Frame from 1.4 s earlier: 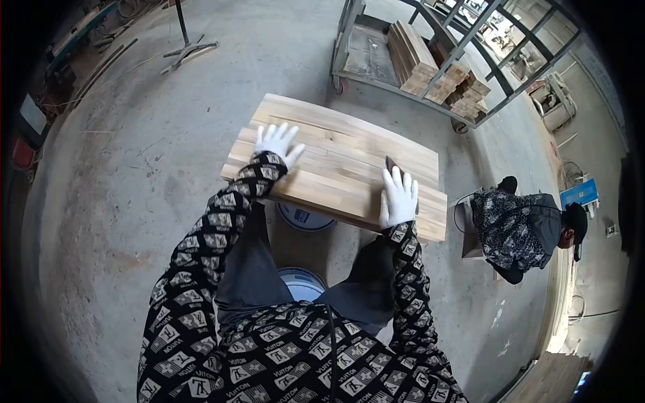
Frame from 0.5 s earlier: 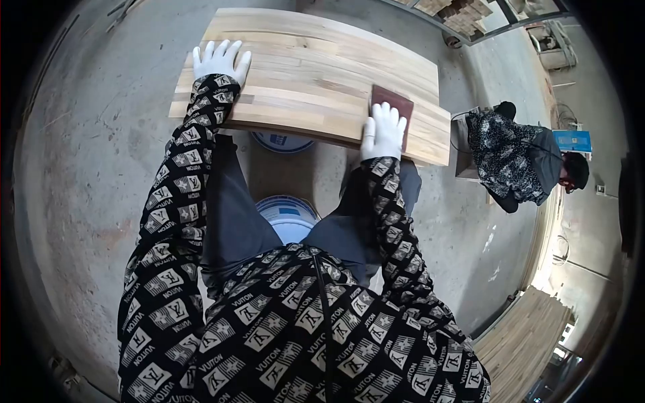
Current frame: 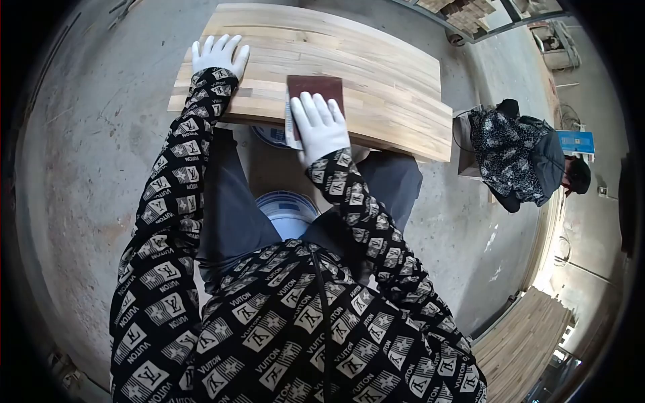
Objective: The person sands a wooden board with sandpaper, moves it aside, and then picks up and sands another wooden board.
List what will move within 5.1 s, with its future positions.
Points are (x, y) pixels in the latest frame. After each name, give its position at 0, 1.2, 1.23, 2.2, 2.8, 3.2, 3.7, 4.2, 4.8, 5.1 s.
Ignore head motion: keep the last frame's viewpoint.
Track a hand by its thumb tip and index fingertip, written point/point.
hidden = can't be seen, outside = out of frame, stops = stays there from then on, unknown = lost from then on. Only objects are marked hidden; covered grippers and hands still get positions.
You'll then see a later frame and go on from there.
dark red sandpaper sheet: (314, 109) (339, 105) (325, 103) (334, 108) (313, 103) (409, 120) (355, 113) (346, 105) (417, 117) (333, 104)
right hand: (302, 140)/(297, 98) (310, 117)/(323, 94) (301, 115)/(314, 92) (311, 124)/(320, 99) (289, 115)/(305, 90) (380, 126)/(404, 110) (330, 127)/(345, 103) (311, 109)/(335, 89) (393, 119)/(410, 106) (306, 116)/(318, 91)

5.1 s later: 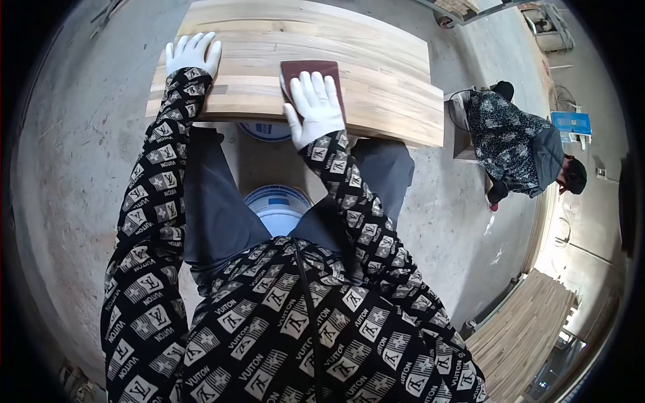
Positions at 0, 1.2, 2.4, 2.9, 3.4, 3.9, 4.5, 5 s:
dark red sandpaper sheet: (312, 93) (406, 86) (407, 99) (306, 96) (441, 122) (395, 99) (327, 92) (417, 103)
right hand: (285, 109)/(296, 81) (375, 82)/(392, 72) (383, 105)/(397, 88) (277, 109)/(292, 79) (419, 116)/(435, 110) (367, 106)/(381, 86) (296, 105)/(309, 77) (390, 99)/(407, 90)

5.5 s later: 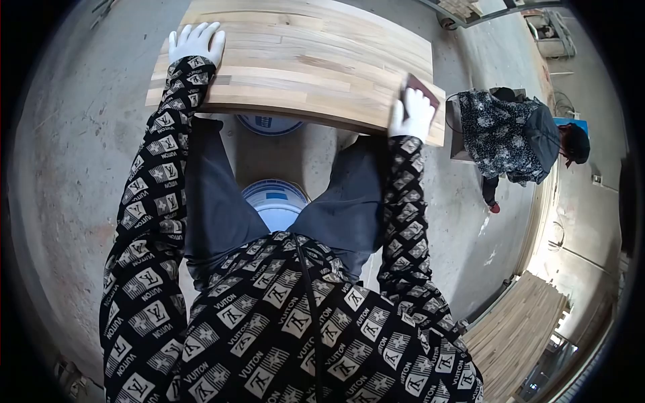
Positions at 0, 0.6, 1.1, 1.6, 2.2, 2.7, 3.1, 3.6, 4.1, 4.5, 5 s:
dark red sandpaper sheet: (420, 101) (343, 85) (374, 86) (429, 107) (388, 90) (331, 89) (427, 106) (323, 84) (399, 94) (387, 90) (328, 85)
right hand: (395, 102)/(409, 89) (312, 97)/(328, 71) (339, 89)/(361, 70) (407, 105)/(421, 94) (362, 97)/(374, 77) (296, 98)/(314, 72) (406, 104)/(419, 92) (293, 96)/(304, 69) (369, 92)/(387, 81) (358, 95)/(373, 77) (291, 94)/(311, 67)

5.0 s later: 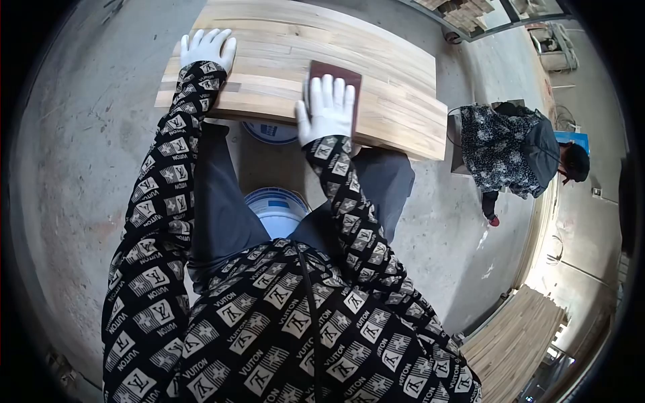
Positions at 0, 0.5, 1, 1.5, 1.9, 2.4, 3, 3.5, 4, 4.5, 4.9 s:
dark red sandpaper sheet: (334, 97) (428, 121) (355, 99) (377, 101) (410, 112) (326, 95) (368, 99) (420, 115) (315, 96) (382, 105) (364, 101)
right hand: (298, 104)/(318, 78) (406, 119)/(420, 109) (328, 110)/(343, 86) (347, 104)/(367, 87) (386, 117)/(400, 101) (294, 105)/(310, 79) (337, 105)/(356, 85) (396, 116)/(410, 103) (287, 109)/(298, 82) (352, 107)/(372, 90) (336, 110)/(351, 88)

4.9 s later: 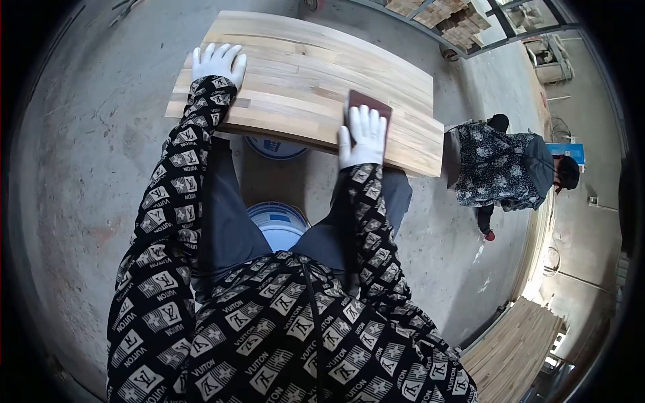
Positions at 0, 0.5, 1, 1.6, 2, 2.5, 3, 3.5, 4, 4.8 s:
dark red sandpaper sheet: (368, 121) (356, 120) (423, 139) (387, 128) (395, 128) (416, 135) (319, 115) (421, 137) (404, 125) (388, 104)
right hand: (341, 129)/(355, 108) (324, 127)/(343, 105) (403, 140)/(417, 126) (362, 133)/(377, 114) (365, 127)/(385, 112) (394, 138)/(408, 122) (290, 128)/(303, 102) (397, 133)/(413, 123) (380, 129)/(394, 112) (365, 109)/(374, 91)

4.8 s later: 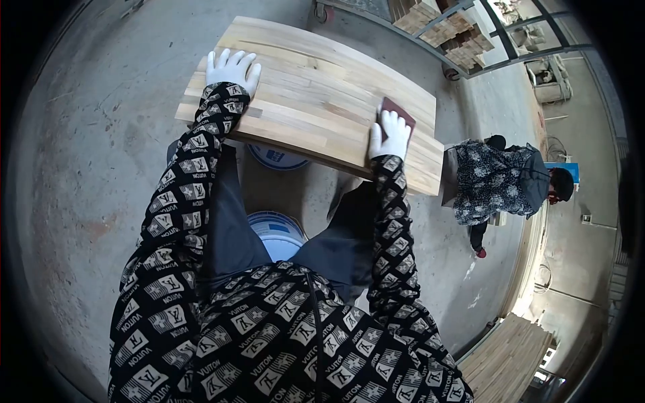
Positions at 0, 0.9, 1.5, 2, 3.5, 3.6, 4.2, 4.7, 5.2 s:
dark red sandpaper sheet: (394, 124) (402, 119) (399, 115) (327, 109) (321, 124) (304, 129) (374, 129) (391, 134) (312, 129)
right hand: (371, 127)/(381, 110) (379, 115)/(390, 105) (378, 114)/(386, 100) (294, 116)/(311, 92) (288, 134)/(306, 108) (275, 142)/(288, 114) (345, 129)/(366, 112) (365, 136)/(381, 118) (285, 142)/(298, 114)

